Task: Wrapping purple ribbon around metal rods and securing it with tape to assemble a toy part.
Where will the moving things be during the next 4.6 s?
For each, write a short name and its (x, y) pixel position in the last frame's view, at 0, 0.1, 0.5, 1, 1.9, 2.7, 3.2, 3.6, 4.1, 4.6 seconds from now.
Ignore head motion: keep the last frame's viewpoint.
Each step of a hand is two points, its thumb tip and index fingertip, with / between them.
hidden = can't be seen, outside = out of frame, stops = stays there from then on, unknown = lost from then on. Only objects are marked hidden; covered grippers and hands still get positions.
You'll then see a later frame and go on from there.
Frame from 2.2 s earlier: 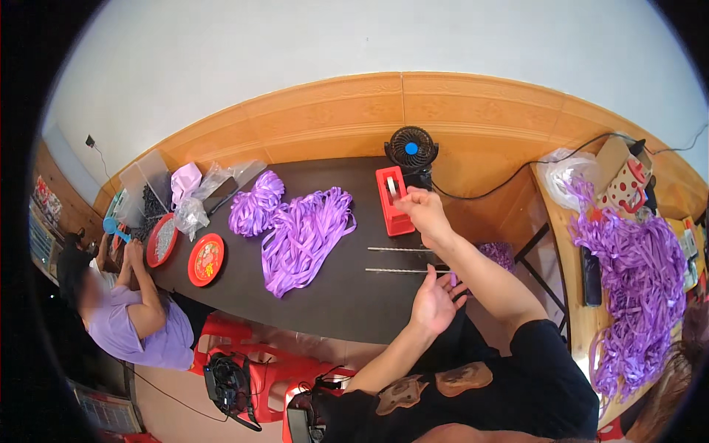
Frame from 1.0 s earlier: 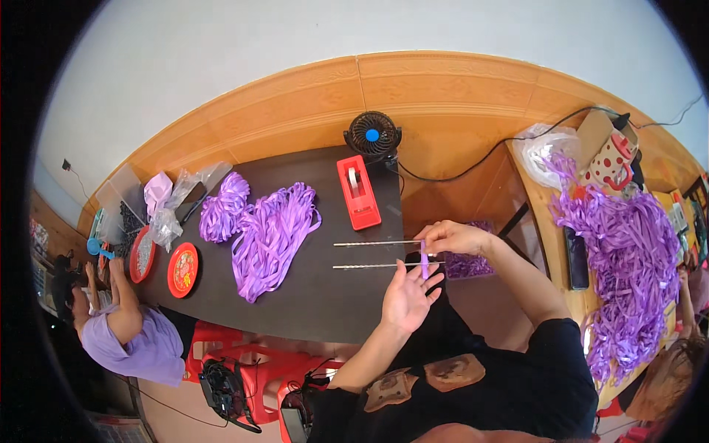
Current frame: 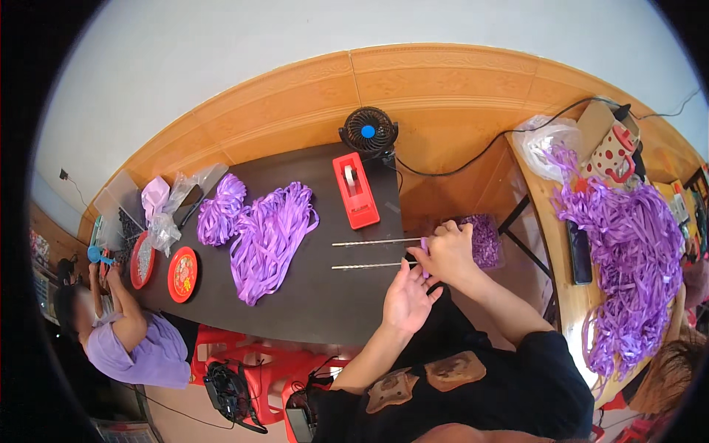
left hand: (400, 261)/(430, 264) (401, 261)/(432, 262) (400, 263)/(432, 263) (399, 265)/(432, 263) (398, 264)/(433, 263) (397, 262)/(432, 261) (396, 262)/(430, 262) (398, 262)/(431, 261) (422, 276)/(438, 272) (323, 223)/(320, 224)
right hand: (422, 252)/(435, 247) (425, 252)/(435, 250) (439, 245)/(438, 249) (432, 255)/(429, 255) (423, 249)/(415, 241) (439, 233)/(416, 225) (421, 250)/(411, 232) (423, 243)/(411, 233) (427, 241)/(417, 227) (487, 222)/(492, 213)

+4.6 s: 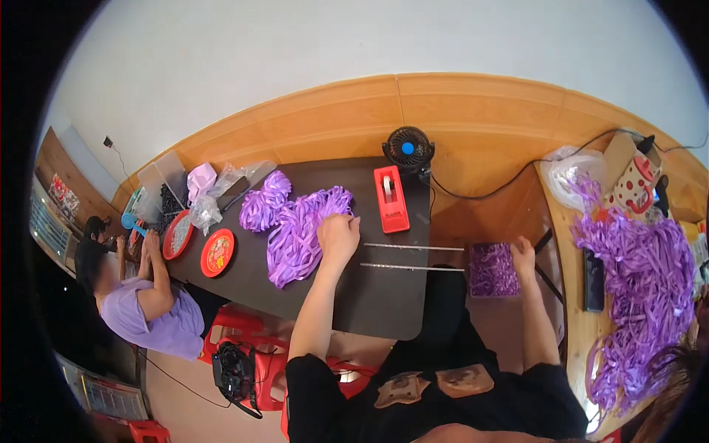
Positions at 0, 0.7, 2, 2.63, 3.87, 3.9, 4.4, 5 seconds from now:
purple ribbon loop: hidden (373, 249) (417, 228) (419, 245) (505, 288) (507, 286) (513, 252) (476, 271)
left hand: (359, 225)/(355, 227) (363, 271)/(368, 270) (261, 220)/(263, 213) (241, 207)/(246, 200) (468, 313)/(472, 315) (468, 310)/(472, 311) (479, 265)/(483, 262) (441, 267)/(452, 265)
right hand: (510, 246)/(516, 238) (435, 290)/(438, 257) (492, 241)/(483, 244) (493, 247)/(482, 253) (547, 276)/(546, 263) (542, 276)/(541, 262) (571, 255)/(571, 249) (519, 260)/(513, 262)

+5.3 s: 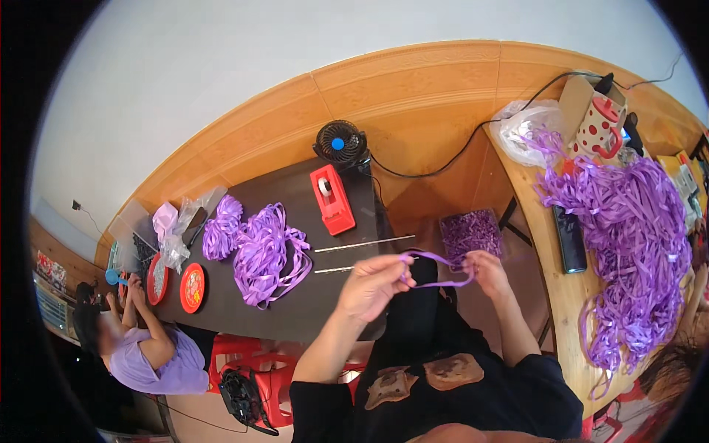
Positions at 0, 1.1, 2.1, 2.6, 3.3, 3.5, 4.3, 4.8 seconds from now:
purple ribbon loop: (433, 259) (437, 291) (409, 248) (417, 264) (411, 293) stops
left hand: (397, 267)/(408, 260) (429, 301)/(437, 292) (410, 261)/(408, 256) (425, 284)/(426, 280) (423, 339)/(422, 340) (422, 344)/(421, 345) (417, 332)/(417, 328) (416, 339)/(416, 333)
right hand: (474, 257)/(470, 254) (440, 279)/(433, 273) (403, 228)/(395, 223) (408, 255)/(407, 252) (416, 333)/(412, 337) (419, 345)/(414, 347) (416, 364)/(417, 365) (422, 305)/(413, 296)

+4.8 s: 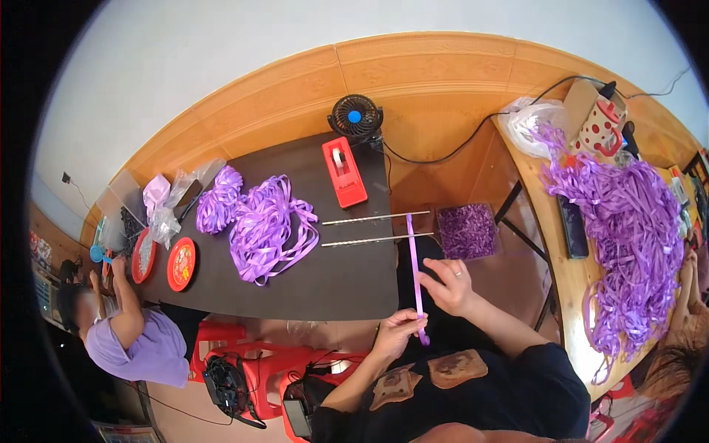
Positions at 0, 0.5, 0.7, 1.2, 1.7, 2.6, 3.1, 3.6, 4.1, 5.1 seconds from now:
purple ribbon loop: (417, 277) (418, 269) (417, 250) (408, 196) (415, 225) (416, 252) (416, 256) (416, 255) (414, 251) (414, 218)
left hand: (423, 322)/(423, 316) (419, 321)/(424, 315) (413, 310)/(425, 303) (426, 259)/(431, 252) (413, 227)/(409, 217) (421, 286)/(428, 284) (413, 296)/(425, 298) (420, 301)/(424, 301) (418, 305)/(422, 307) (418, 240)/(415, 231)
right hand: (432, 286)/(425, 274) (424, 294)/(420, 285) (429, 271)/(423, 260) (407, 184)/(406, 194) (412, 226)/(407, 230) (422, 273)/(420, 279) (417, 274)/(415, 279) (417, 274)/(416, 280) (423, 305)/(419, 289) (407, 206)/(408, 208)

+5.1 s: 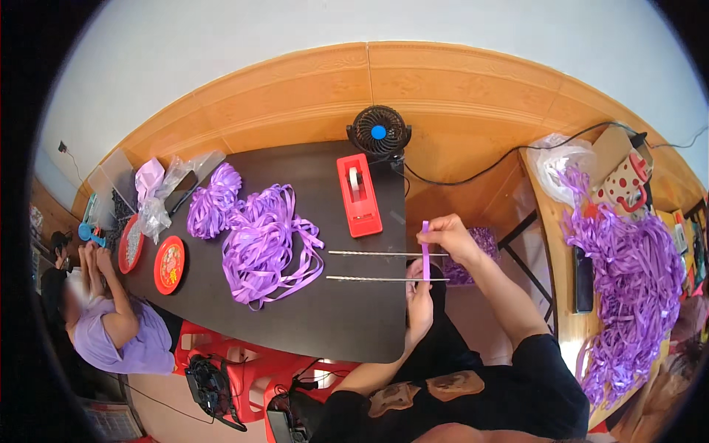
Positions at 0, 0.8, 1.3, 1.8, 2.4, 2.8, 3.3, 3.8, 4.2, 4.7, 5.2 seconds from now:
purple ribbon loop: (425, 250) (421, 263) (423, 265) (425, 268) (427, 272) (430, 280) (428, 275) (427, 269) (426, 269) (426, 272) (427, 278)
piece of clear tape: hidden hidden hidden hidden hidden (361, 191) (374, 216) (400, 216) (422, 251) (422, 254) hidden
left hand: (427, 274)/(424, 262) (418, 284)/(424, 278) (405, 282)/(425, 272) (394, 267)/(431, 271) (397, 269)/(434, 272) (402, 267)/(436, 273) (402, 269)/(428, 272) (402, 270)/(437, 274) (397, 273)/(433, 274) stops
right hand: (421, 237)/(422, 240) (421, 283)/(418, 279) (424, 283)/(417, 288) (460, 281)/(455, 280) (365, 198)/(368, 202) (363, 197)/(365, 204) (372, 227)/(372, 227) (405, 232)/(406, 232) (435, 263)/(436, 266) (430, 267)/(433, 269) (427, 263)/(437, 261)

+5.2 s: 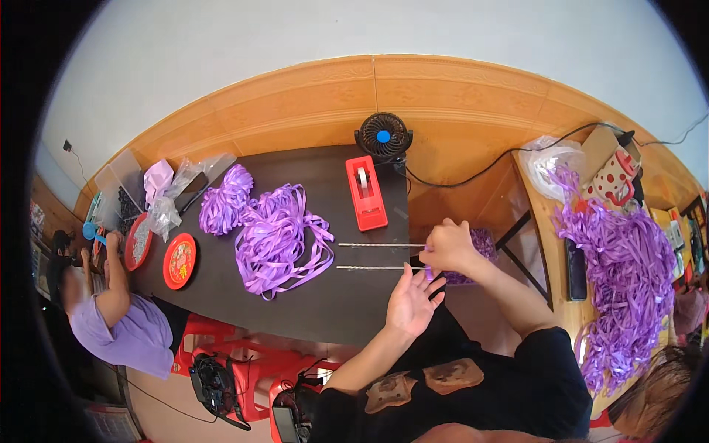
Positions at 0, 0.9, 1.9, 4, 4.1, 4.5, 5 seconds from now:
right hand: (428, 256)/(437, 255) (439, 257)/(435, 256) (431, 266)/(428, 259) (427, 260)/(419, 248) (430, 261)/(421, 247) (433, 256)/(431, 235) (427, 257)/(424, 232)

